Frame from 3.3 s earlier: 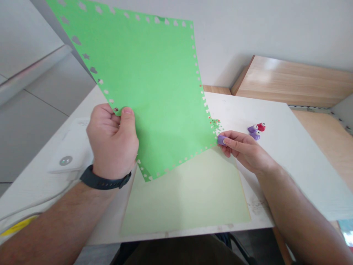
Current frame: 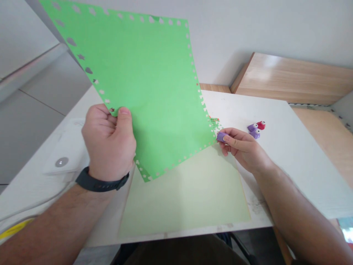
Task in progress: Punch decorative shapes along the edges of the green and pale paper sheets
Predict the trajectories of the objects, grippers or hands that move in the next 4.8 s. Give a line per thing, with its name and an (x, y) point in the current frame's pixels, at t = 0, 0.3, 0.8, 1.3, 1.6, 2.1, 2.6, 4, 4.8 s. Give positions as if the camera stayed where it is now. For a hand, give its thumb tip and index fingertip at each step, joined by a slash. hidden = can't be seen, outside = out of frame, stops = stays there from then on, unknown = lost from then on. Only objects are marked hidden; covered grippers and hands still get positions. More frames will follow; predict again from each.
bright green punched paper sheet: hidden (150, 88) (152, 90) (154, 92) (159, 99) (173, 121) (184, 132) hidden (326, 152)
purple craft punch: (221, 137) (223, 132) (226, 128) (225, 128) (227, 126) (227, 126) (229, 140) (313, 145) (321, 138)
right hand: (223, 138)/(220, 137) (223, 133)/(221, 131) (222, 132)/(222, 126) (223, 128)/(223, 126) (224, 126)/(224, 125) (226, 127)/(223, 125) (227, 127)/(226, 137) (299, 130)/(299, 131) (322, 145)/(321, 150)

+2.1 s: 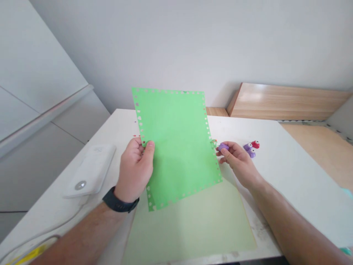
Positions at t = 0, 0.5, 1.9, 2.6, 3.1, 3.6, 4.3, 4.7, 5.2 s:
bright green punched paper sheet: (176, 144) (187, 154) (285, 172) (311, 176) (287, 167) stops
purple craft punch: (223, 148) (225, 160) (303, 163) (314, 155) (319, 152) (263, 157) (259, 157) (256, 151) (255, 151)
left hand: (156, 142)/(154, 142) (165, 145)/(161, 147) (178, 153)/(174, 153) (182, 160)/(177, 158) (185, 168)/(181, 160) (186, 171)/(183, 162) (185, 173)/(183, 165) stops
right hand: (222, 148)/(220, 147) (223, 149)/(223, 158) (288, 149)/(289, 149) (320, 161)/(320, 167) (308, 153)/(311, 152) (258, 161)/(259, 156) (252, 159)/(257, 151) (245, 151)/(258, 143) (241, 140)/(252, 138)

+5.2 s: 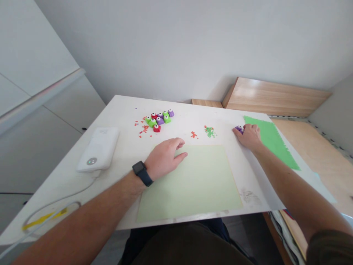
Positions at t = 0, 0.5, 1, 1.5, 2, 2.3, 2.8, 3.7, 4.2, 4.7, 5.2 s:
pale green paper sheet: (189, 180) (189, 180) (189, 180) (191, 179) (191, 180) (191, 182) (191, 182) (190, 183) (192, 187) (193, 188) (211, 177)
paper stack with pale yellow sheet: hidden hidden hidden hidden hidden hidden hidden hidden hidden (243, 213) (210, 140)
left hand: (186, 154)/(184, 147) (185, 157)/(184, 145) (185, 158)/(184, 146) (185, 158)/(183, 147) (184, 158)/(181, 146) (185, 160)/(182, 148) (185, 160)/(182, 149) (186, 161)/(181, 150) (186, 163)/(180, 151) (187, 163)/(179, 152) (183, 153)/(174, 131)
right hand: (234, 129)/(244, 128) (221, 141)/(225, 133) (213, 155)/(214, 146) (213, 154)/(214, 147) (213, 154)/(215, 147) (213, 155)/(214, 148) (213, 155)/(215, 149) (213, 156)/(215, 148) (212, 157)/(215, 152) (220, 159)/(221, 149) (241, 155)/(240, 148)

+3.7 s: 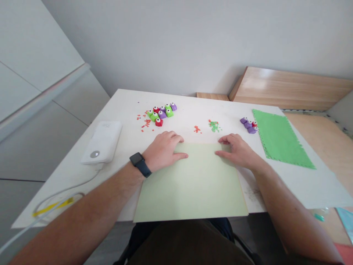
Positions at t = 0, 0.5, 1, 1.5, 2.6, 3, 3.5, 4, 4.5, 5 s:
pale green paper sheet: (191, 179) (193, 181) (194, 181) (211, 171) (216, 147) (215, 144) (198, 172) stops
paper stack with pale yellow sheet: hidden hidden (250, 214) (216, 137) (311, 148) (307, 146) hidden hidden hidden hidden
left hand: (188, 156)/(184, 144) (188, 158)/(182, 146) (189, 158)/(182, 147) (185, 148)/(176, 125) (163, 152)/(160, 128) (162, 151)/(162, 133) (165, 159)/(158, 164) (183, 190)/(181, 172) (192, 219)/(194, 198) (190, 219)/(191, 204)
right hand: (217, 152)/(220, 144) (216, 153)/(220, 148) (224, 155)/(226, 144) (248, 152)/(247, 144) (272, 155)/(264, 144) (266, 154)/(263, 142) (228, 151)/(229, 153) (227, 153)/(231, 141) (227, 153)/(228, 148) (228, 152)/(229, 148)

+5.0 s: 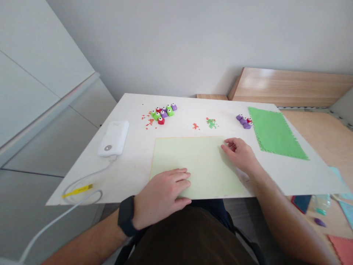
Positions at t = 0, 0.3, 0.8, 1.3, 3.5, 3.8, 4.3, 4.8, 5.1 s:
bright green punched paper sheet: (274, 132) (274, 132) (274, 132) (272, 130) hidden hidden hidden hidden (348, 240)
pale green paper sheet: (196, 165) (196, 165) (192, 161) (191, 159) (187, 156) (187, 156) (186, 156) (191, 157) (191, 157)
left hand: (189, 202)/(190, 189) (190, 194)/(190, 195) (186, 185)/(188, 189) (186, 186)/(186, 189) (183, 186)/(179, 182) unknown
right hand: (223, 146)/(225, 143) (224, 145)/(226, 143) (240, 139)/(241, 137) (282, 150)/(300, 153) unknown

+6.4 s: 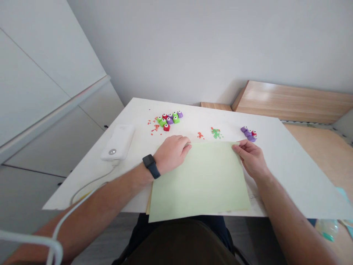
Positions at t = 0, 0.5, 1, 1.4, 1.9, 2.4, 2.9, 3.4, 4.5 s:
pale green paper sheet: (200, 177) (194, 183) (192, 186) (191, 185) (190, 179) (193, 171) (187, 169) stops
red craft punch: (167, 127) (167, 127) (167, 128) (171, 127) (222, 127) (232, 135) (230, 136) (228, 136) (227, 137)
left hand: (190, 146)/(189, 146) (189, 151)/(188, 154) (189, 151)/(189, 153) (189, 151)/(188, 153) (185, 148)/(184, 151) (187, 139)/(186, 143) (180, 139)/(178, 143) stops
right hand: (234, 146)/(237, 147) (230, 136)/(232, 133) (168, 130)/(169, 126) (171, 128)/(171, 125) (220, 128)/(225, 125) (234, 131)/(232, 129) (228, 137)/(230, 132) (227, 136)/(229, 133) (227, 137)/(226, 135)

